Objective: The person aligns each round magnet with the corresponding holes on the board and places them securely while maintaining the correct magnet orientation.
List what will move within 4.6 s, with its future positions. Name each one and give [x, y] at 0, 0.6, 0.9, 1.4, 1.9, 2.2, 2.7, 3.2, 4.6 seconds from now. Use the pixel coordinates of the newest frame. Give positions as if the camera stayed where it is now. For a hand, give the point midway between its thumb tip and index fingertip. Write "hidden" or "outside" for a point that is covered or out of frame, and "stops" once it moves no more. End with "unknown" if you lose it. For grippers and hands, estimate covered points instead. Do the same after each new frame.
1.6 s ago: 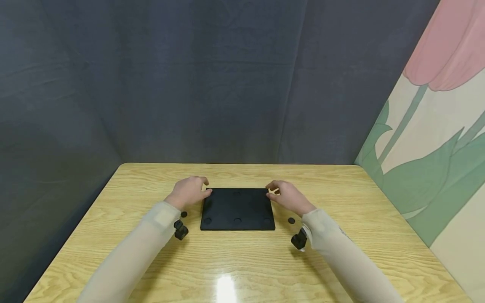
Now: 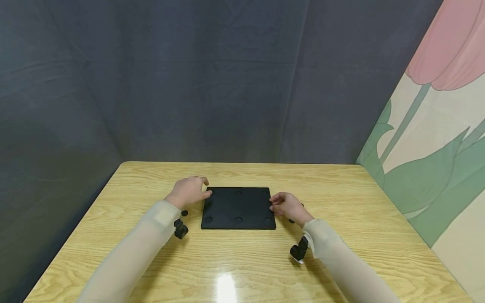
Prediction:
left hand: [215, 189] [215, 189] [212, 187] [197, 171] [182, 171] [180, 180] [180, 191] [181, 197] [180, 200]

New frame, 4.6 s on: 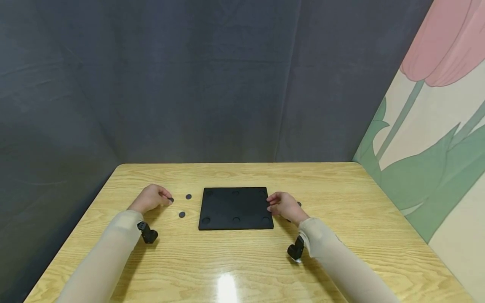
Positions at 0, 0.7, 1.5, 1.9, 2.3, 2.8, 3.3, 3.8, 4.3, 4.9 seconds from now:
small round dark magnet: [171, 199] [184, 191] [201, 193] [204, 199] [208, 207] [209, 216] [207, 219] stops
left hand: [177, 202] [188, 192] [207, 194] [210, 200] [213, 208] [214, 218] [212, 220] stops

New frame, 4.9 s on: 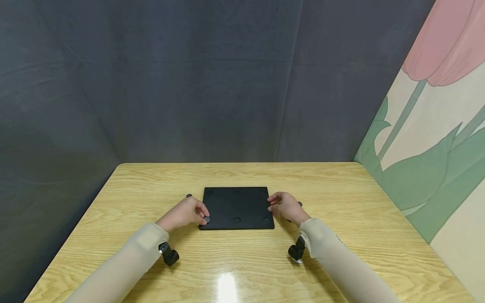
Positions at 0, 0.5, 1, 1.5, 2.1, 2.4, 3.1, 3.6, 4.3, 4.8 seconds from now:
left hand: [212, 221] [212, 221] [211, 218] [205, 193] [193, 186] [191, 193] [191, 207] [192, 211] [189, 215] [189, 215]

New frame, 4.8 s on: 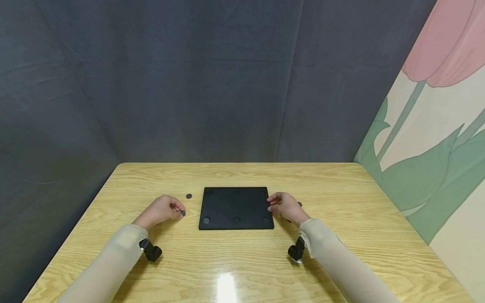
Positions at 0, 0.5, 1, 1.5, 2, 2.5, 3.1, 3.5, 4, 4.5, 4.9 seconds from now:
small round dark magnet: [183, 213] [183, 213] [185, 209] [193, 196] [199, 187] [205, 182] [208, 187] [209, 191] stops
left hand: [189, 215] [189, 216] [192, 211] [199, 197] [206, 188] [211, 184] [214, 188] [215, 191] stops

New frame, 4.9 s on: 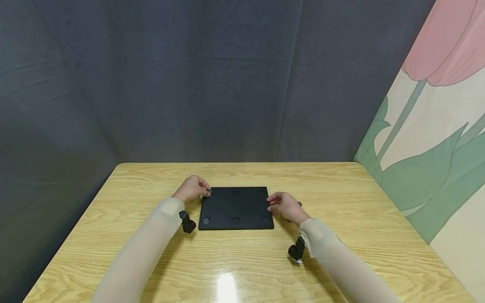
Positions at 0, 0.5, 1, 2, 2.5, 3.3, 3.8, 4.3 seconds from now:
left hand: [216, 192] [216, 192] [216, 193] [207, 185] [198, 184] [196, 191] [195, 195] [195, 197]

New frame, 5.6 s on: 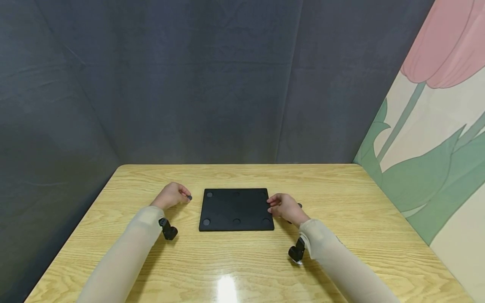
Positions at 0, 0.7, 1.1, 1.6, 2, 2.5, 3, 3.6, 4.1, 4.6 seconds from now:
small round dark magnet: [189, 198] [189, 198] [193, 194] [209, 194] [222, 199] [233, 206] [238, 214] [238, 219] stops
left hand: [195, 199] [195, 198] [199, 195] [214, 195] [229, 200] [239, 208] [244, 216] [243, 220] stops

